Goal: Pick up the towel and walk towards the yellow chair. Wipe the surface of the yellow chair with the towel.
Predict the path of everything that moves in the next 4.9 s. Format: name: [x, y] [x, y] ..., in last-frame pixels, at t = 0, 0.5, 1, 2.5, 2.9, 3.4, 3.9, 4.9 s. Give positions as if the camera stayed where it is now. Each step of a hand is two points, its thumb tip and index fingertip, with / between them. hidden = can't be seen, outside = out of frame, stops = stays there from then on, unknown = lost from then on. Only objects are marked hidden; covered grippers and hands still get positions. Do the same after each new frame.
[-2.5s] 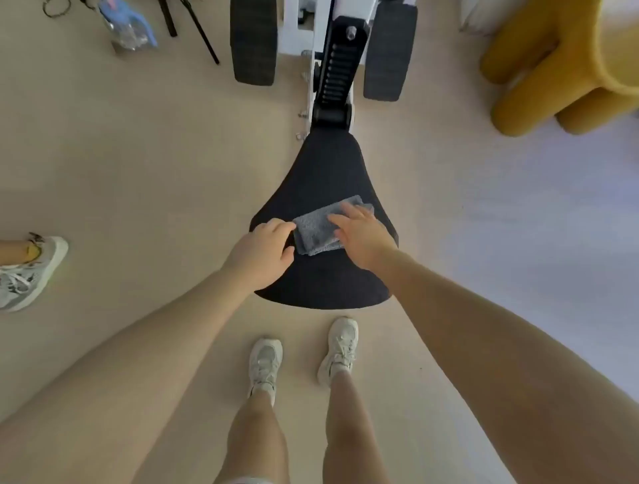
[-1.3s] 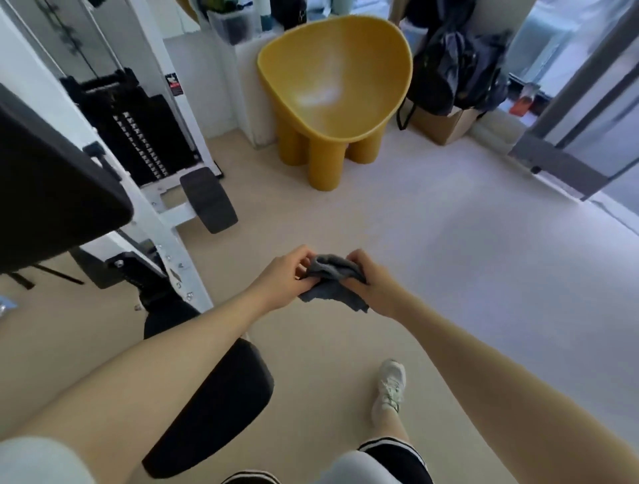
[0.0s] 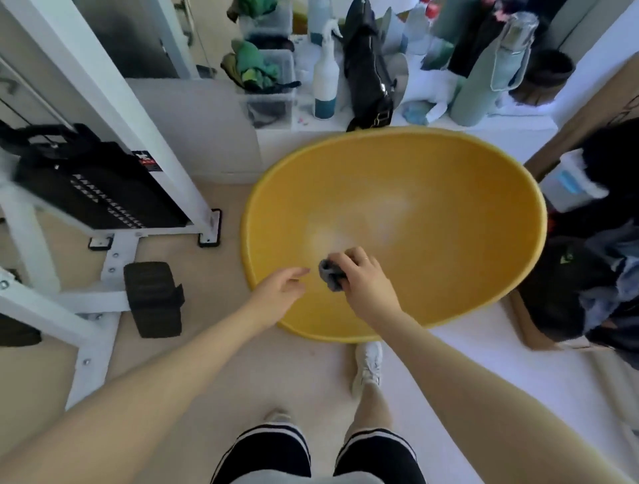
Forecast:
small gray towel: [332, 273] [301, 222] [269, 226] [284, 303] [276, 262] [273, 266] [284, 306] [288, 269]
left hand: [304, 281]/[308, 268] [261, 264]/[244, 236] [261, 275]/[239, 257] [270, 301]/[248, 292] [271, 300]/[247, 293] [270, 301]/[248, 294] [267, 302]/[248, 293] [281, 308]/[255, 306]
right hand: [347, 273]/[330, 256] [306, 223]/[299, 215] [271, 227]/[271, 212] [292, 304]/[279, 301] [284, 267]/[271, 257] [282, 271]/[270, 261] [288, 311]/[275, 305] [299, 273]/[284, 265]

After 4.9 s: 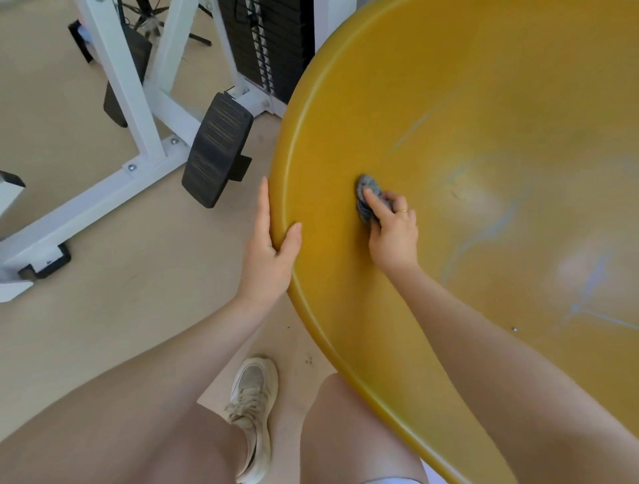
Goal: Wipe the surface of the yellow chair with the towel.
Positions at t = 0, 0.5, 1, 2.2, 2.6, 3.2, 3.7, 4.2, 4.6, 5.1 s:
small gray towel: [368, 198] [326, 274] [394, 194] [320, 255] [404, 170] [359, 134] [401, 128] [409, 130] [418, 100] [471, 95]
left hand: [300, 217]/[265, 173] [299, 219]/[265, 175] [298, 219]/[263, 173] [298, 234]/[272, 195] [300, 171]/[285, 128] [345, 36]/[357, 29] [344, 41]/[354, 27] [344, 39]/[353, 26] [357, 42]/outside [396, 15]/outside
right hand: [380, 218]/[368, 186] [331, 297]/[313, 267] [402, 217]/[394, 182] [335, 272]/[310, 241] [405, 197]/[407, 158] [357, 157]/[365, 115] [394, 155]/[409, 116] [405, 158]/[416, 120] [413, 123]/[432, 80] [465, 127]/[485, 80]

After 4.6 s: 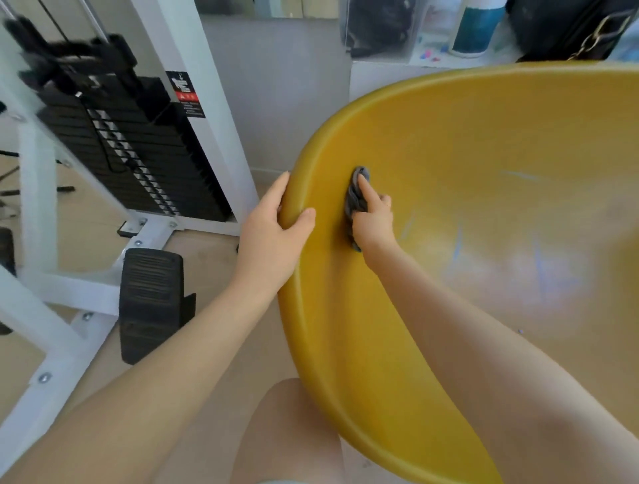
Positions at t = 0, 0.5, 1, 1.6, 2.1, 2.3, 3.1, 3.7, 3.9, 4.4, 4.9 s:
small gray towel: [356, 198] [391, 174] [348, 151] [424, 135] [442, 111] [449, 125] [396, 200] [383, 301] [389, 269] [392, 257] [394, 283]
left hand: [314, 201]/[294, 161] [323, 157]/[329, 105] [326, 158]/[333, 107] [349, 142]/[362, 95] [354, 152]/[372, 109] [352, 238]/[358, 158] [343, 273]/[353, 196] [360, 330]/[360, 246] [363, 337]/[359, 249] [363, 338]/[361, 256] [368, 359]/[368, 282]
right hand: [364, 218]/[358, 178] [401, 200]/[393, 159] [358, 179]/[347, 132] [424, 162]/[428, 120] [448, 143]/[449, 91] [454, 156]/[452, 109] [407, 226]/[393, 188] [396, 317]/[368, 292] [405, 288]/[381, 258] [405, 276]/[385, 245] [404, 302]/[390, 270]

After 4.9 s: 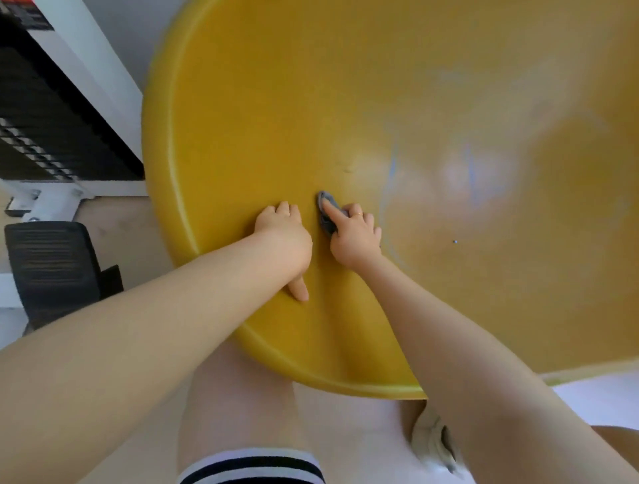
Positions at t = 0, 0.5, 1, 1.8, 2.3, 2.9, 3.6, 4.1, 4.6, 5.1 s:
small gray towel: [329, 213] [349, 323] [384, 258] [419, 280] [419, 267] [377, 274] [352, 240] [399, 173] [332, 258] [352, 195]
left hand: [306, 294]/[299, 214] [339, 326]/[309, 258] [368, 332]/[328, 260] [403, 343]/[359, 280] [403, 344]/[362, 280] [380, 308]/[349, 237] [362, 271]/[314, 199] [366, 272]/[316, 199] [328, 281]/[295, 194] [328, 282]/[285, 204]
right hand: [342, 231]/[324, 200] [363, 333]/[328, 308] [397, 276]/[370, 248] [434, 293]/[403, 272] [435, 271]/[405, 258] [389, 285]/[361, 267] [354, 256]/[338, 230] [416, 193]/[393, 164] [340, 268]/[308, 256] [366, 213]/[340, 185]

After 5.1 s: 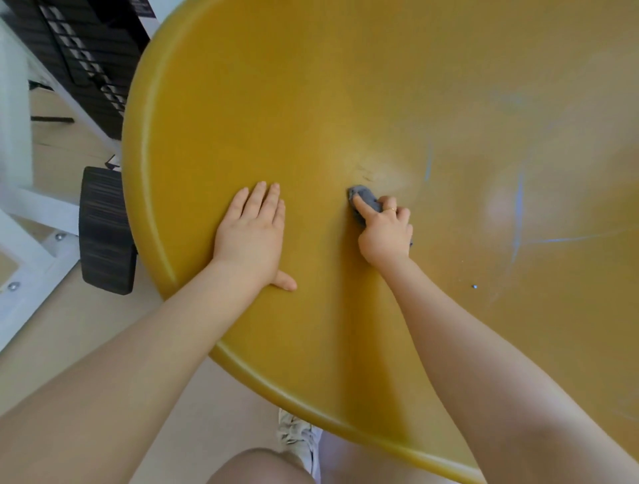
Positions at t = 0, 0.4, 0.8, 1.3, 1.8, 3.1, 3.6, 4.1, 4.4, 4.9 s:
small gray towel: [364, 204] [325, 228] [397, 165] [387, 195] [387, 195] [383, 138] [355, 218] [392, 200] [397, 234] [426, 300]
left hand: [300, 281]/[280, 189] [307, 275]/[290, 185] [340, 253]/[327, 176] [348, 253]/[335, 166] [350, 253]/[337, 166] [335, 225]/[317, 137] [337, 231]/[323, 155] [357, 301]/[349, 216] [357, 302]/[350, 215] [379, 332]/[379, 277]
right hand: [374, 226]/[354, 191] [341, 248]/[315, 227] [409, 187]/[394, 153] [400, 217]/[388, 208] [397, 214]/[381, 185] [393, 160]/[375, 134] [370, 231]/[344, 221] [412, 213]/[387, 198] [415, 250]/[390, 238] [445, 312]/[415, 299]

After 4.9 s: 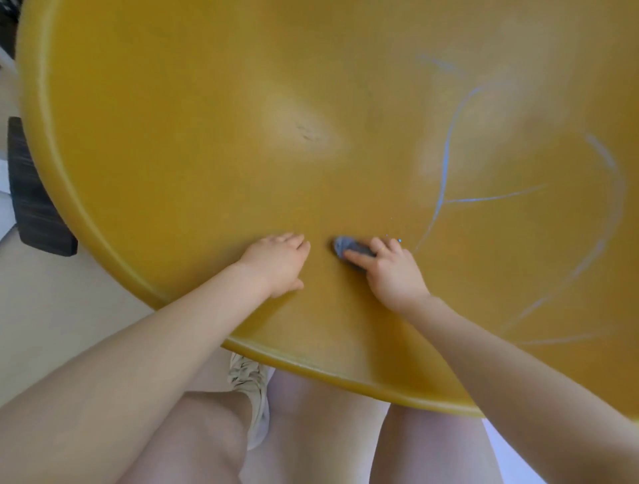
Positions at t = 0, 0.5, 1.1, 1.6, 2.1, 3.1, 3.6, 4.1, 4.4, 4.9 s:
small gray towel: [352, 251] [361, 291] [417, 224] [371, 343] [432, 302] [419, 304] outside [544, 347] outside [558, 344]
left hand: [306, 278]/[310, 230] [326, 322]/[319, 255] [344, 323]/[335, 264] [347, 323]/[345, 272] [357, 331]/[358, 277] [385, 334]/[370, 250] [442, 358]/[440, 281] [472, 357]/[453, 288] [548, 379]/[517, 301] [535, 375]/[508, 298]
right hand: [367, 261]/[345, 251] [382, 304]/[348, 286] [429, 239]/[408, 218] [390, 361]/[355, 342] [442, 321]/[418, 291] [415, 321]/[406, 288] outside [552, 364]/[526, 333] outside [553, 355]/[536, 331]

